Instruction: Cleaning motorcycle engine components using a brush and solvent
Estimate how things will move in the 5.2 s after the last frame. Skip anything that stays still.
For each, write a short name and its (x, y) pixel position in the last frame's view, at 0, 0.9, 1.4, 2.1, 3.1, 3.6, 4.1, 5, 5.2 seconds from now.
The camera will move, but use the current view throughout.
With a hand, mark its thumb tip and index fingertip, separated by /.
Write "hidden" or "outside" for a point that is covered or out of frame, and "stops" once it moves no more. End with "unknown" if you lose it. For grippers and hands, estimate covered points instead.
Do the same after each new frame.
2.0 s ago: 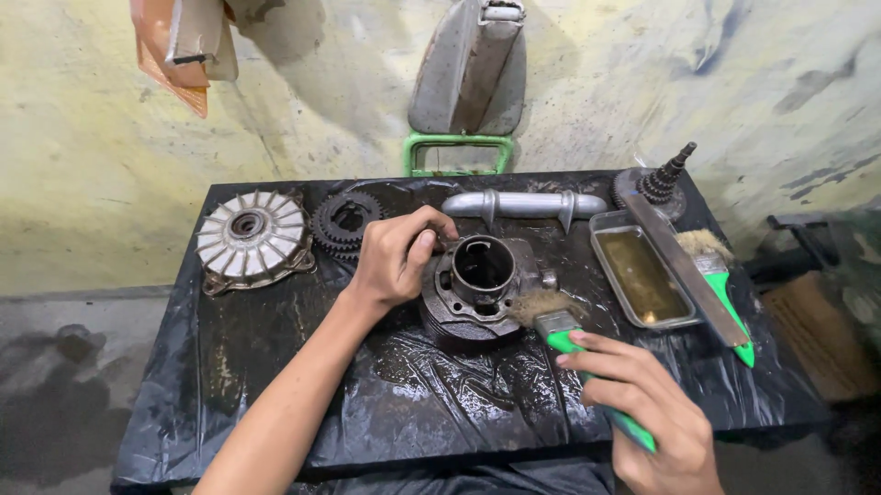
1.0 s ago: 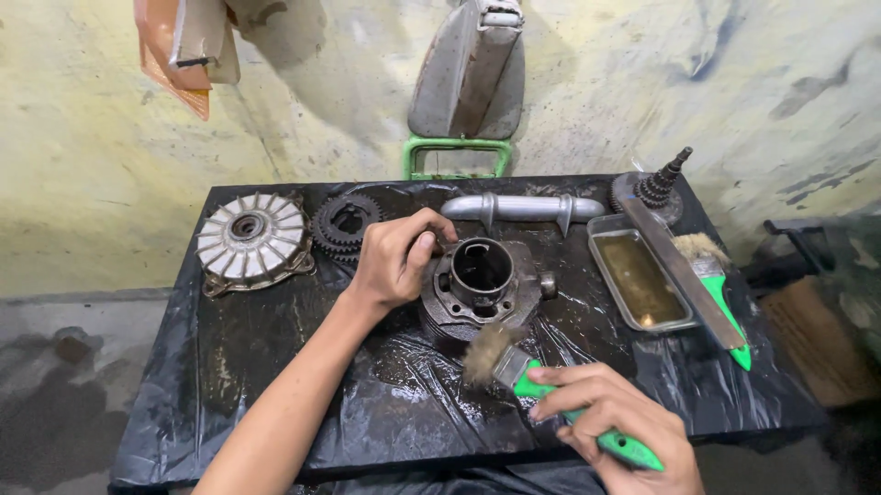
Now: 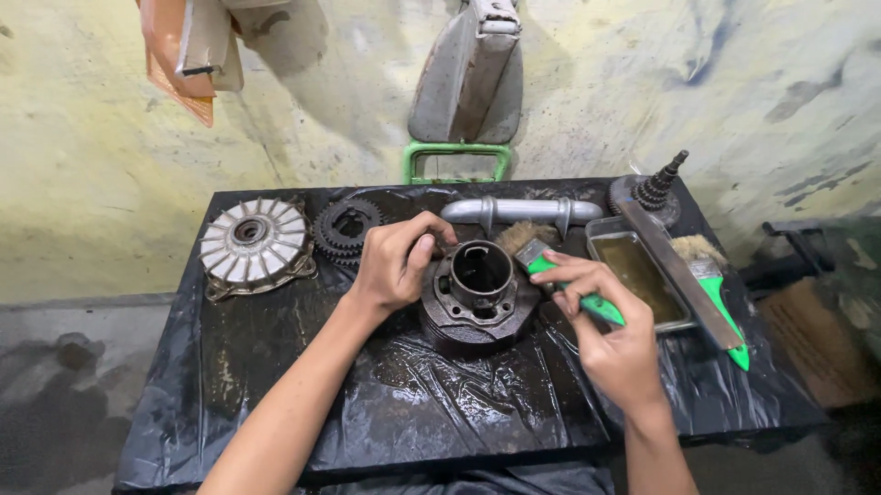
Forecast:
green-handled paintbrush: (549, 271) (569, 360) (547, 264) (583, 263) (574, 326) (525, 248) (581, 302) (606, 304) (577, 294)
right hand: (562, 293)/(572, 320) (603, 400)/(609, 440) (552, 277)/(577, 302) (593, 279)/(595, 302) (594, 351)/(605, 386) (528, 263)/(542, 285) (603, 328)/(616, 360) (636, 328)/(652, 364) (594, 314)/(604, 336)

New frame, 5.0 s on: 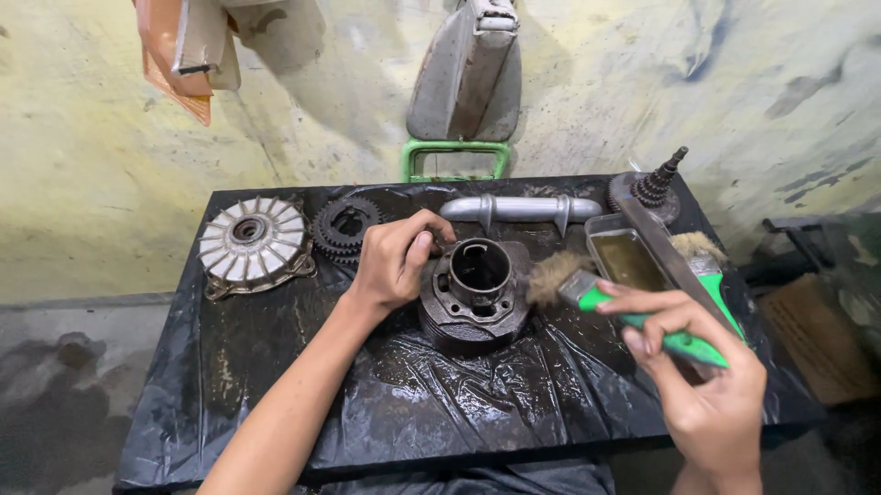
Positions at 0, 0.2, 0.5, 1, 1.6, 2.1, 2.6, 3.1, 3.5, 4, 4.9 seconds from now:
green-handled paintbrush: (603, 301) (574, 291) (586, 356) (538, 366) (499, 364) (501, 351) (499, 348) (515, 360) (493, 352) (510, 352) (442, 341)
left hand: (427, 233)/(448, 240) (425, 234)/(447, 239) (428, 234)/(449, 239) (428, 234)/(449, 239) (427, 235)/(448, 241) (427, 235)/(447, 239) (427, 235)/(446, 241) (427, 234)/(448, 240) (425, 233)/(446, 241) (426, 233)/(446, 239) (348, 195)/(378, 192)
right hand: (633, 326)/(649, 361) (592, 312)/(602, 333) (624, 388)/(635, 410) (568, 392)/(565, 413) (537, 363)/(541, 352) (534, 353)/(549, 352) (530, 357)/(552, 360) (542, 376)/(569, 387) (523, 370)/(546, 374) (550, 360)/(571, 362) (444, 384)/(450, 373)

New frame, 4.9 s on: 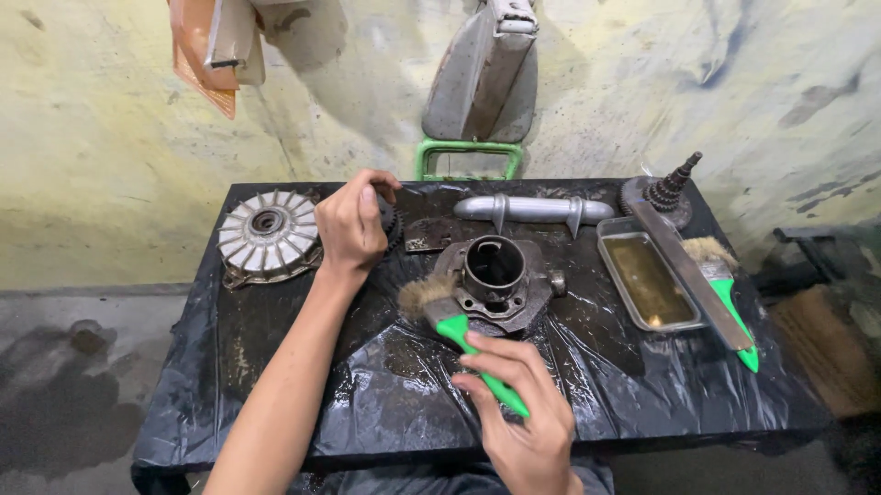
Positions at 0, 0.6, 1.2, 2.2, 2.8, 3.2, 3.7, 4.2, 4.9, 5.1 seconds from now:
green-handled paintbrush: (457, 331) (448, 293) (457, 350) (538, 357) (516, 355) (516, 356) (517, 340) (510, 340) (551, 357) (593, 351)
left hand: (367, 188)/(395, 187) (373, 191)/(401, 191) (377, 191)/(404, 193) (383, 194)/(409, 195) stops
right hand: (458, 374)/(464, 363) (442, 337)/(443, 326) (484, 393)/(473, 401) (577, 379)/(584, 378) (551, 382)/(554, 378) (562, 380)/(560, 379) (562, 369)/(562, 369) (548, 377)/(542, 379) (589, 367)/(581, 361) (629, 364)/(620, 360)

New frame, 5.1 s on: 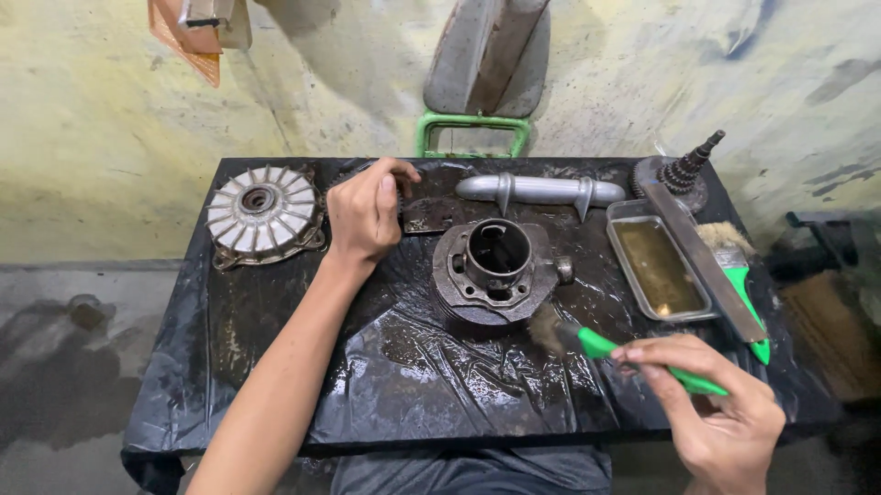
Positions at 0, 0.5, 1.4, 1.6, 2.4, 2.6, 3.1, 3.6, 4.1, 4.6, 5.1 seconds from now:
green-handled paintbrush: (603, 346) (564, 344) (619, 324) (637, 316) (586, 353) (647, 312) (646, 309) (636, 309) (632, 300) (619, 268) (610, 299)
right hand: (642, 361)/(632, 357) (610, 363)/(600, 356) (669, 335)/(669, 330) (687, 327)/(683, 327) (648, 369)/(635, 365) (704, 323)/(695, 320) (706, 314)/(739, 288) (693, 314)/(711, 320) (683, 310)/(704, 320) (663, 273)/(688, 279) (660, 311)/(675, 317)

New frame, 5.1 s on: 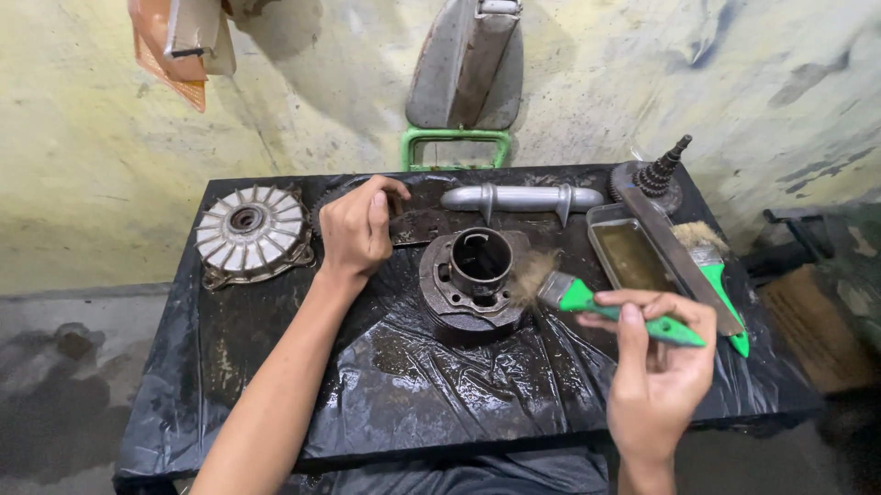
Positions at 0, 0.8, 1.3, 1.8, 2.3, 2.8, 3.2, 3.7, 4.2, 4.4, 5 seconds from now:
green-handled paintbrush: (586, 300) (546, 333) (549, 335) (499, 350) (524, 356) (557, 334) (593, 302) (581, 251) (568, 326) (593, 325) (581, 322)
right hand: (633, 308)/(647, 314) (594, 348)/(614, 353) (600, 331)/(617, 330) (533, 363)/(557, 365) (567, 374)/(588, 389) (611, 337)/(633, 344) (645, 294)/(667, 295) (629, 246)/(650, 249) (623, 317)/(642, 318) (657, 324)/(683, 333) (638, 317)/(653, 311)

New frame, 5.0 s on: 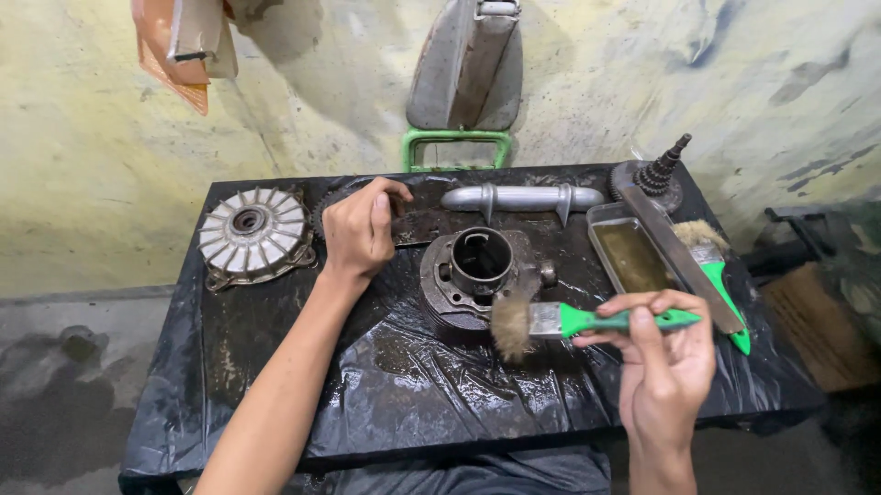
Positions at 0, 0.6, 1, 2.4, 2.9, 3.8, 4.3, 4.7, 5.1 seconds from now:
green-handled paintbrush: (582, 320) (571, 316) (598, 288) (576, 320) (496, 359) (569, 331) (511, 361) (594, 338) (524, 350)
right hand: (639, 314)/(653, 308) (624, 308)/(642, 306) (647, 293)/(675, 297) (613, 344)/(625, 344) (522, 393)/(527, 393) (610, 366)/(622, 384) (557, 378)/(571, 385) (631, 345)/(657, 350) (570, 362)/(588, 365)

